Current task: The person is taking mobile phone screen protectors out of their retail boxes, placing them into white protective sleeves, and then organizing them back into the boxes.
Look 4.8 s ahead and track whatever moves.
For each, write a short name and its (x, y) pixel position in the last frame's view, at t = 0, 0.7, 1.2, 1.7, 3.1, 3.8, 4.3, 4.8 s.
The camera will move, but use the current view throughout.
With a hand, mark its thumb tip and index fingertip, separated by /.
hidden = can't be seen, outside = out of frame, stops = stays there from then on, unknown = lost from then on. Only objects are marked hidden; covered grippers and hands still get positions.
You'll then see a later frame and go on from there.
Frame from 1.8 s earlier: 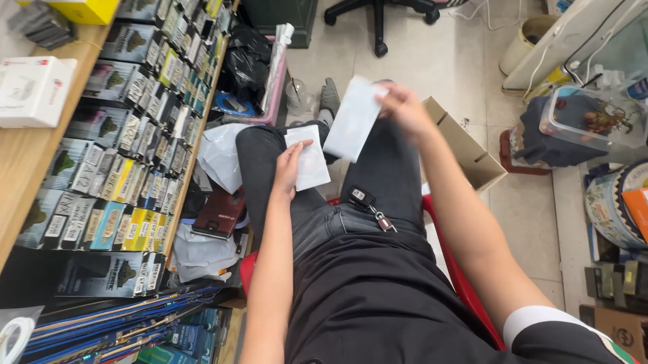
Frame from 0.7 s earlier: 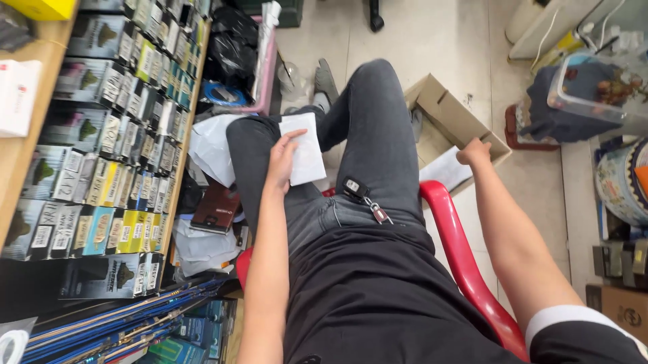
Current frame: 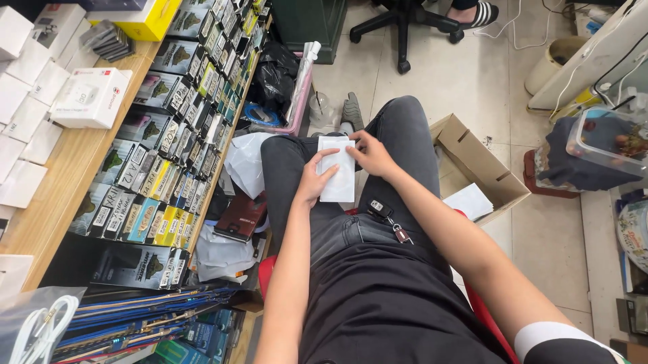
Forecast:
left hand: (338, 165)/(338, 149) (341, 163)/(341, 156) (342, 162)/(344, 162) (340, 160)/(344, 162) (329, 153)/(333, 157) (338, 159)/(340, 162) stops
right hand: (348, 148)/(349, 138) (358, 132)/(352, 140) (353, 140)/(352, 138) (361, 129)/(361, 133) (344, 145)/(334, 127) (358, 128)/(365, 104) (342, 147)/(333, 136) (339, 170)/(327, 155)

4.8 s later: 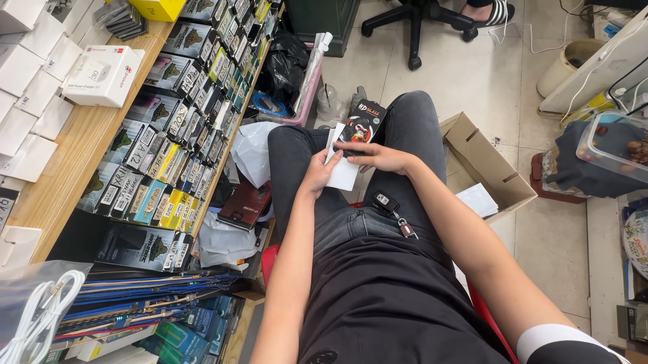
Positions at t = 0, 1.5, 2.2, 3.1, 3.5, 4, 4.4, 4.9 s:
right hand: (348, 161)/(336, 145) (347, 159)/(335, 142) (352, 141)/(344, 127) (372, 118)/(378, 97) (348, 163)/(335, 143) (366, 122)/(372, 98) (347, 165)/(335, 144) (367, 122)/(374, 99)

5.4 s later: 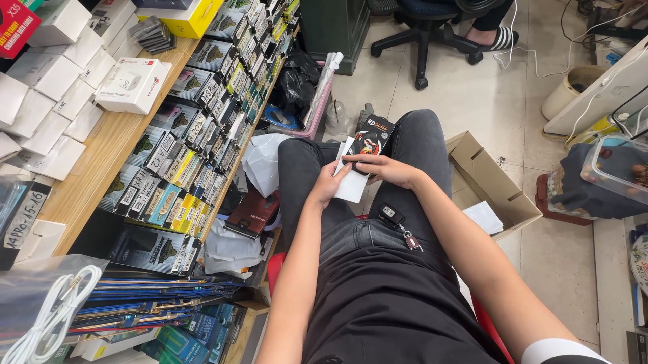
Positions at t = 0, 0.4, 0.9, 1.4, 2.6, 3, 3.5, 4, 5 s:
black HD Glass screen protector: (371, 144) (370, 148) (365, 143) (364, 142) (356, 136) (363, 143) (353, 135) (361, 140) (356, 136)
left hand: (353, 164)/(355, 165) (356, 164)/(357, 167) (350, 162)/(353, 165) (351, 161)/(353, 164) (343, 157)/(345, 161) (351, 160)/(353, 164) (340, 156)/(342, 161) (347, 158)/(349, 163) (342, 157)/(345, 162)
right hand: (356, 165)/(345, 156) (376, 135)/(382, 114) (355, 157)/(347, 146) (362, 149)/(363, 125) (356, 167)/(345, 157) (377, 138)/(382, 118) (357, 167)/(346, 157) (368, 142)/(363, 132) (357, 166)/(346, 165)

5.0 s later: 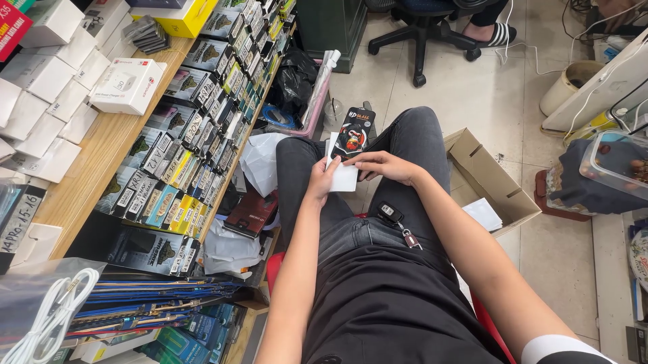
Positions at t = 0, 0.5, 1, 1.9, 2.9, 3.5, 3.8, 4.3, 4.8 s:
stack of white sleeves: (342, 168) (351, 176) (349, 175) (351, 178) (346, 180) (347, 179) (346, 180) (339, 164) (342, 165)
black HD Glass screen protector: (354, 134) (369, 147) (368, 143) (367, 141) (382, 125) (364, 145) (356, 162) hidden hidden
white sleeve with screen protector: hidden hidden hidden hidden (350, 186) (352, 186) (350, 185) (392, 134) (485, 198)
left hand: (340, 156)/(343, 160) (354, 163)/(356, 167) (350, 162)/(352, 165) (358, 166)/(357, 165) (349, 158)/(351, 167) (350, 158)/(354, 165) (346, 155)/(350, 163) (333, 153)/(344, 153) (338, 156)/(347, 156)
right hand: (355, 165)/(345, 163) (376, 133)/(382, 112) (354, 171)/(343, 156) (369, 139)/(368, 137) (385, 126)/(388, 123) (369, 149)/(380, 121) (365, 154)/(366, 134) (411, 121)/(416, 110) (510, 192)/(514, 189)

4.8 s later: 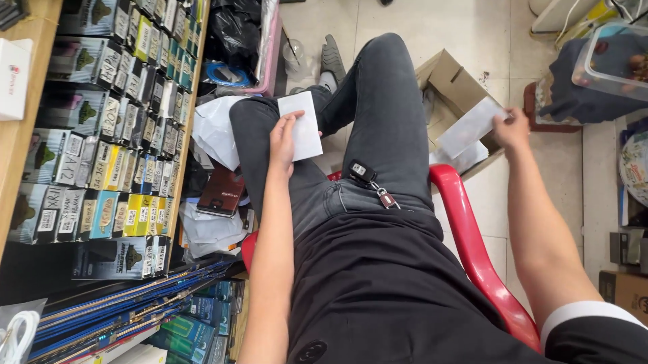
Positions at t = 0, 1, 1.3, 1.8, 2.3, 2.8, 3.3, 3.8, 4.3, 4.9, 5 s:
stack of white sleeves: (301, 126) (311, 131) (315, 135) (320, 133) (320, 129) (306, 121) (306, 132) stops
white sleeve with screen protector: (470, 128) (463, 153) stops
black HD Glass screen protector: hidden hidden hidden hidden (328, 91) (363, 58) (326, 95) (318, 87) (320, 93) stops
left hand: (294, 116)/(304, 114) (314, 128)/(300, 101) (321, 131)/(303, 99) (326, 132)/(324, 130) (322, 125)/(322, 125) (307, 116)/(311, 120) stops
right hand: (496, 117)/(500, 113) (349, 69)/(345, 65) (322, 106)/(319, 96) (325, 97)/(325, 95) (327, 80)/(329, 82) (383, 38)/(379, 49) (340, 74)/(353, 40) (310, 118)/(297, 109) (310, 108)/(303, 82) (340, 72)/(344, 45) (334, 80)/(332, 55)

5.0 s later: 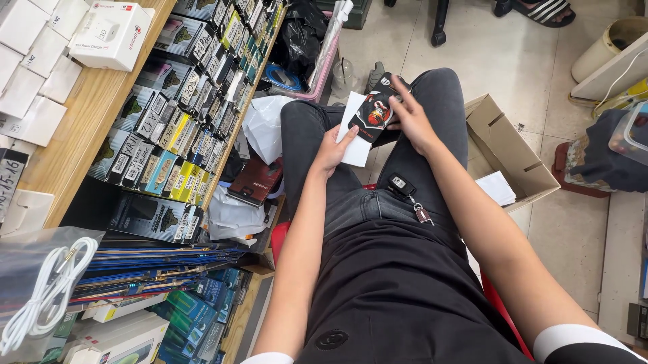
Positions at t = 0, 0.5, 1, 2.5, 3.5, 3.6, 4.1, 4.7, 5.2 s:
black HD Glass screen protector: (378, 107) (366, 98) (374, 106) (380, 109) (380, 114) (381, 113) (378, 110) (378, 108) (380, 114)
left hand: (361, 125)/(361, 131) (349, 120)/(351, 126) (357, 123)/(359, 129) (361, 127)/(360, 132) (363, 128)/(364, 134) (365, 129)/(365, 135) (359, 127)/(360, 134) (358, 128)/(359, 133) (365, 130)/(364, 135)
right hand: (391, 98)/(394, 76) (363, 135)/(352, 129) (391, 100)/(396, 75) (370, 120)/(361, 107) (384, 101)/(388, 78) (391, 97)/(402, 70) (366, 124)/(355, 110) (364, 140)/(352, 120) (384, 102)/(390, 74)

